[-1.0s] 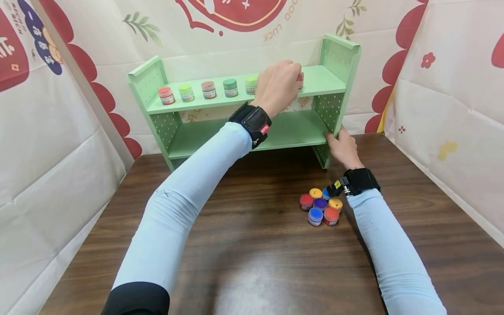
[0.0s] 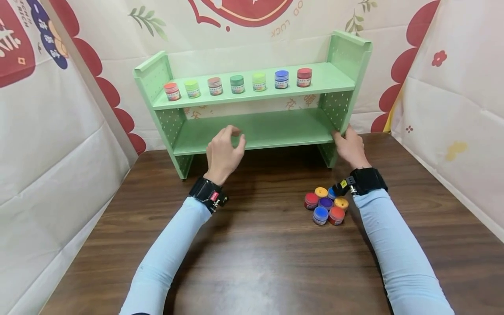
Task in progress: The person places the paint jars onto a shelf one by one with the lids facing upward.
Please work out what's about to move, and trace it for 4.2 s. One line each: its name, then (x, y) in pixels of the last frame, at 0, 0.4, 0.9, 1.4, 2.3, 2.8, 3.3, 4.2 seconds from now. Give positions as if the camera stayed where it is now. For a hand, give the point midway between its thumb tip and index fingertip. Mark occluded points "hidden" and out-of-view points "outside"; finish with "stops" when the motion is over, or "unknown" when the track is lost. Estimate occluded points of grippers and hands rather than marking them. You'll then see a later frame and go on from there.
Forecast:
left hand: (249, 134) (223, 135) (189, 131) (170, 131) (178, 139) stops
right hand: (343, 126) (343, 127) (343, 127) (343, 126) (343, 139) (338, 160) (328, 185) (324, 181)

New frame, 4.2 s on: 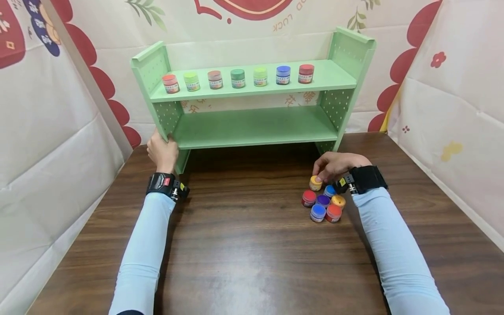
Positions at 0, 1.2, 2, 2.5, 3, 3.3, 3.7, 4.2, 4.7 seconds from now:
yellow-lidded paint jar: (315, 183) (315, 180) (317, 165) (316, 142) (318, 130) (318, 126) (314, 123) stops
right hand: (323, 179) (321, 180) (325, 160) (324, 137) (324, 127) (324, 124) (321, 122) stops

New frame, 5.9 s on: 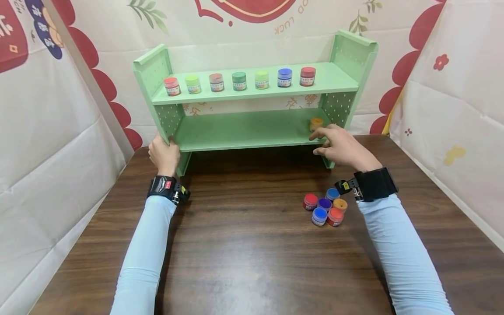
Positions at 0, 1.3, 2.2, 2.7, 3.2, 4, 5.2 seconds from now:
blue-lidded paint jar: (332, 194) (332, 193) (327, 184) (326, 179) stops
right hand: (320, 146) (340, 189) (335, 182) (333, 178) (331, 180) (332, 179) (331, 175)

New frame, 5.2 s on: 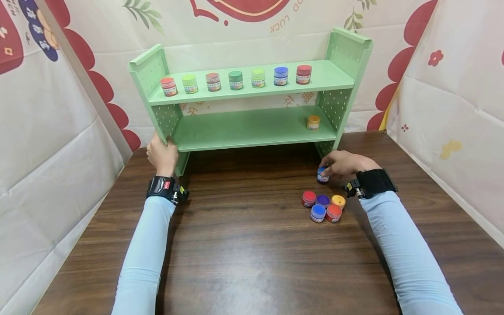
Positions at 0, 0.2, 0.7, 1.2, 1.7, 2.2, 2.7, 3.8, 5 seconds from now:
blue-lidded paint jar: (323, 175) (323, 175) (322, 168) (320, 160) (303, 129) (295, 123) stops
right hand: (329, 173) (329, 173) (329, 166) (328, 157) (310, 128) (301, 123) (302, 125) (302, 123) (314, 175)

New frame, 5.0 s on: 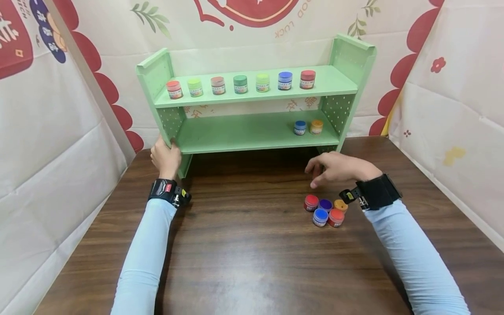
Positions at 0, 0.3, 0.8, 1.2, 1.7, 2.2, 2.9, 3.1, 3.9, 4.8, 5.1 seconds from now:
small red-lidded paint jar: (311, 203) (311, 203) (311, 204) (310, 203) (309, 195) (311, 190) (312, 189) (312, 189) (310, 186) (298, 156) (291, 136)
right hand: (317, 178) (317, 192) (316, 198) (318, 201) (317, 194) (319, 188) (319, 188) (319, 188) (316, 183) (307, 153) (300, 134)

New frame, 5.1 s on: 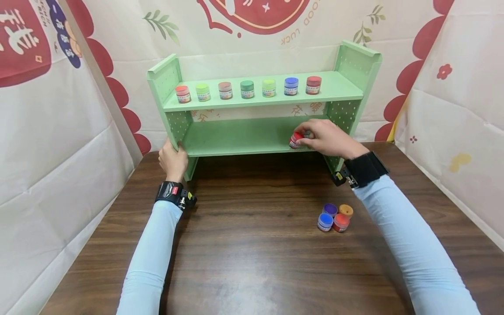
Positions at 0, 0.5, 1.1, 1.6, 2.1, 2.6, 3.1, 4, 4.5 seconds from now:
small red-lidded paint jar: (296, 140) (289, 134) stops
right hand: (305, 138) (296, 131) (292, 131) (291, 131) (292, 128) (304, 139) (310, 155) (316, 182) (329, 194)

